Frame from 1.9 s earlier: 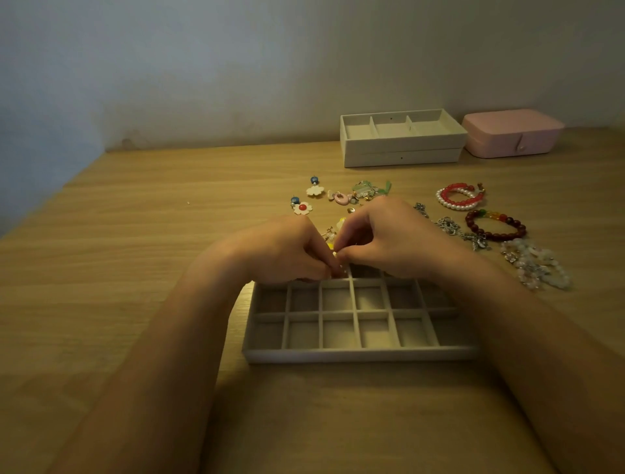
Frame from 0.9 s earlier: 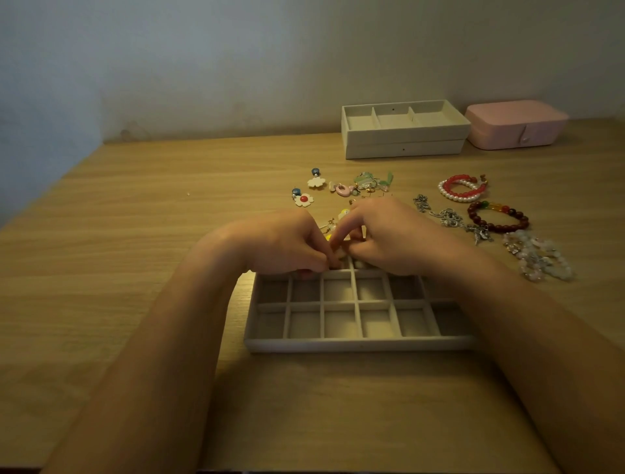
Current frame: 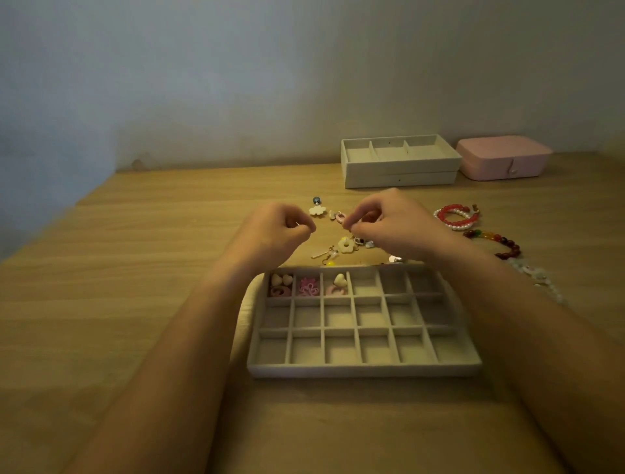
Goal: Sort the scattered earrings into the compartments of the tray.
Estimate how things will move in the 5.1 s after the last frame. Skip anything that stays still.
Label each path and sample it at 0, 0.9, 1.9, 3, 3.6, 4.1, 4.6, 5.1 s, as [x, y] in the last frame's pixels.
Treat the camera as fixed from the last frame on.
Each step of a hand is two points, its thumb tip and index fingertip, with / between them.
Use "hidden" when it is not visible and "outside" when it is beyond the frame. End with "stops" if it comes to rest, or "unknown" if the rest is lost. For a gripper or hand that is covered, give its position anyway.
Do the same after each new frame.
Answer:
pink hoop earring with cream heart: [338, 216] [339, 215] [337, 201] [336, 280] stops
left hand: [308, 226]/[320, 229] [314, 192]/[323, 192] [332, 209]/[327, 190] [328, 275]/[335, 261] [329, 274]/[335, 264] [330, 276]/[337, 269] [326, 275]/[333, 269] [326, 279]/[329, 270]
right hand: [350, 225]/[338, 227] [337, 217]/[336, 210] [345, 203]/[341, 193] [333, 285]/[332, 280] [340, 278]/[331, 280] [348, 281]/[335, 289] [338, 270]/[336, 274] [334, 277]/[338, 286]

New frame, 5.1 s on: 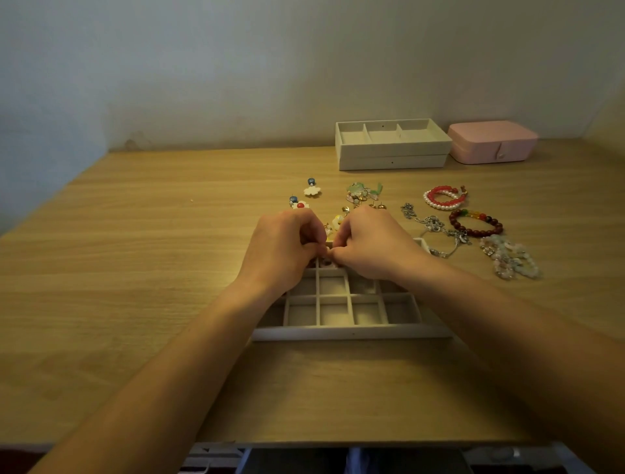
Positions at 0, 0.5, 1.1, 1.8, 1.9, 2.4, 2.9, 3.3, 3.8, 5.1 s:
yellow bead flower earring: [337, 222] [337, 222] [337, 222] [337, 222] [337, 222] [340, 222] [344, 225] [348, 215] [355, 188] [352, 262]
left hand: [321, 253]/[323, 243] [317, 249]/[327, 246] [324, 240]/[326, 240] [333, 254]/[321, 236] [335, 249]/[322, 238] [321, 192]/[322, 197] [315, 193]/[318, 197] [319, 193]/[323, 193] [355, 204]/[352, 183] [332, 245]/[341, 243]
right hand: [329, 251]/[332, 260] [333, 247]/[331, 253] [344, 242]/[329, 246] [364, 210]/[353, 216] [368, 202]/[357, 208] [332, 219]/[330, 207] [336, 234]/[334, 221] [344, 217]/[344, 210] [360, 191]/[355, 188] [348, 262]/[348, 260]

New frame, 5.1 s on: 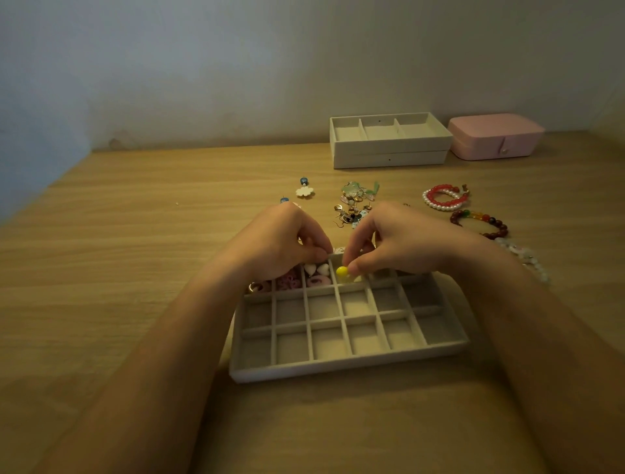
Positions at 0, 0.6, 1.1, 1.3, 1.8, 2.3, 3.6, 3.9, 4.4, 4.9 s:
yellow bead flower earring: [318, 246] [318, 246] [318, 246] [318, 246] [318, 246] [318, 246] [339, 214] [359, 230] [349, 264] [349, 267]
left hand: [325, 252]/[334, 250] [324, 255]/[335, 252] [350, 265]/[342, 256] [355, 268]/[342, 256] [345, 266]/[348, 254] [310, 220]/[314, 221] [334, 217]/[323, 196] [344, 236]/[343, 231] [343, 263]/[347, 258] [338, 266]/[341, 262]
right hand: [341, 271]/[341, 269] [335, 269]/[337, 265] [351, 256]/[353, 256] [350, 251]/[351, 251] [350, 250]/[349, 251] [352, 232]/[345, 235] [333, 216]/[332, 207] [359, 240]/[358, 226] [345, 269]/[348, 259] [347, 268]/[344, 263]

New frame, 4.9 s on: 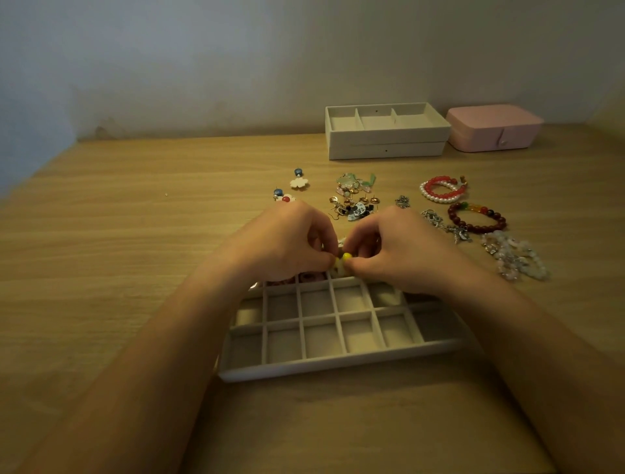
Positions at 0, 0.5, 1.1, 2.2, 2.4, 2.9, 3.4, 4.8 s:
beige compartment tray: [336, 307] [336, 307] [336, 307] [336, 307] [336, 307] [336, 307] [336, 306] [329, 322]
yellow bead flower earring: [345, 260] [346, 262] [345, 264] [341, 267] [343, 268] [349, 276] stops
left hand: [333, 259]/[336, 255] [337, 262]/[338, 256] [332, 259]/[343, 255] [336, 255]/[337, 254] [335, 257]/[335, 255] [335, 246]/[338, 250] [308, 237]/[314, 243] [341, 228]/[339, 202]
right hand: [342, 262]/[339, 256] [340, 262]/[336, 252] [342, 253]/[337, 255] [340, 260]/[339, 264] [340, 258]/[341, 261] [344, 244]/[340, 254] [363, 221]/[355, 225] [344, 209]/[339, 208]

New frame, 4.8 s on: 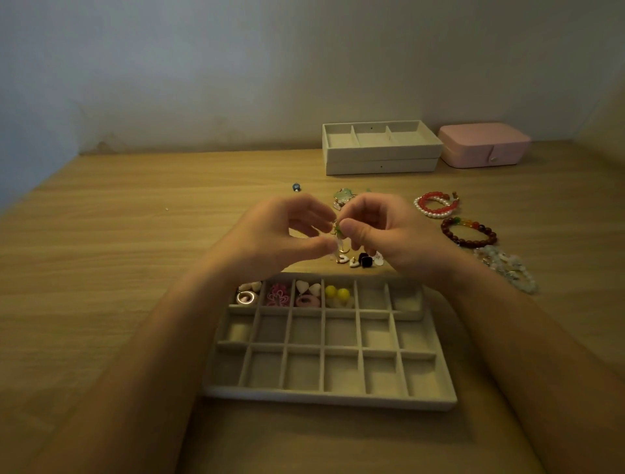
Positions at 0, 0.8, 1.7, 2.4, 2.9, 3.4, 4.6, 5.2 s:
green and white flower earring: [340, 236] [357, 232] [374, 272] [374, 291] [378, 290] [368, 292] [372, 283] [377, 263]
left hand: [337, 244]/[336, 219] [358, 276]/[356, 236] [383, 286]/[372, 271] [344, 282]/[361, 280] [343, 279]/[362, 255] [345, 271]/[355, 255] [375, 278]/[379, 266] [380, 264]/[379, 245]
right hand: [340, 226]/[335, 224] [365, 218]/[355, 214] [374, 266]/[375, 264] [362, 273]/[369, 270] [369, 273]/[373, 268] [358, 273]/[366, 272] [367, 272]/[378, 263] [392, 269]/[382, 240]

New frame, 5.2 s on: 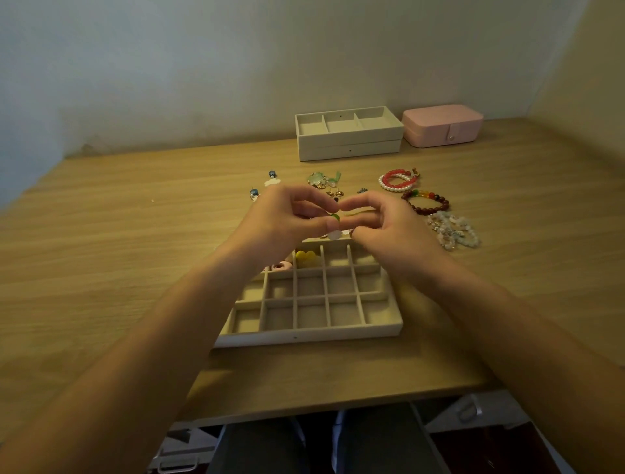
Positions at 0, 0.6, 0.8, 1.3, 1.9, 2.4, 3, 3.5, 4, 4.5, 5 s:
green and white flower earring: [335, 227] [330, 245] [331, 248] [331, 257] [331, 255] [330, 256] [330, 256] [330, 256] [330, 256] [330, 256] hidden
green and white flower earring: hidden [343, 224] [343, 224] [343, 224] [343, 224] [343, 224] [340, 224] [340, 196] [339, 200] [341, 239] [342, 254]
left hand: [338, 227]/[336, 211] [328, 250]/[331, 240] [330, 251]/[333, 241] [326, 252]/[336, 246] [328, 244]/[335, 241] [314, 217]/[320, 221] [329, 195]/[328, 201] [327, 206]/[320, 183] [344, 212]/[332, 202] [342, 251]/[340, 242] [336, 265]/[344, 256]
right hand: [349, 231]/[340, 208] [322, 253]/[333, 256] [326, 250]/[331, 252] [350, 250]/[332, 259] [348, 247]/[327, 244] [361, 213]/[346, 212] [345, 223]/[332, 221] [347, 189]/[334, 180] [342, 197]/[337, 188] [341, 238]/[337, 229] [339, 252]/[335, 246]

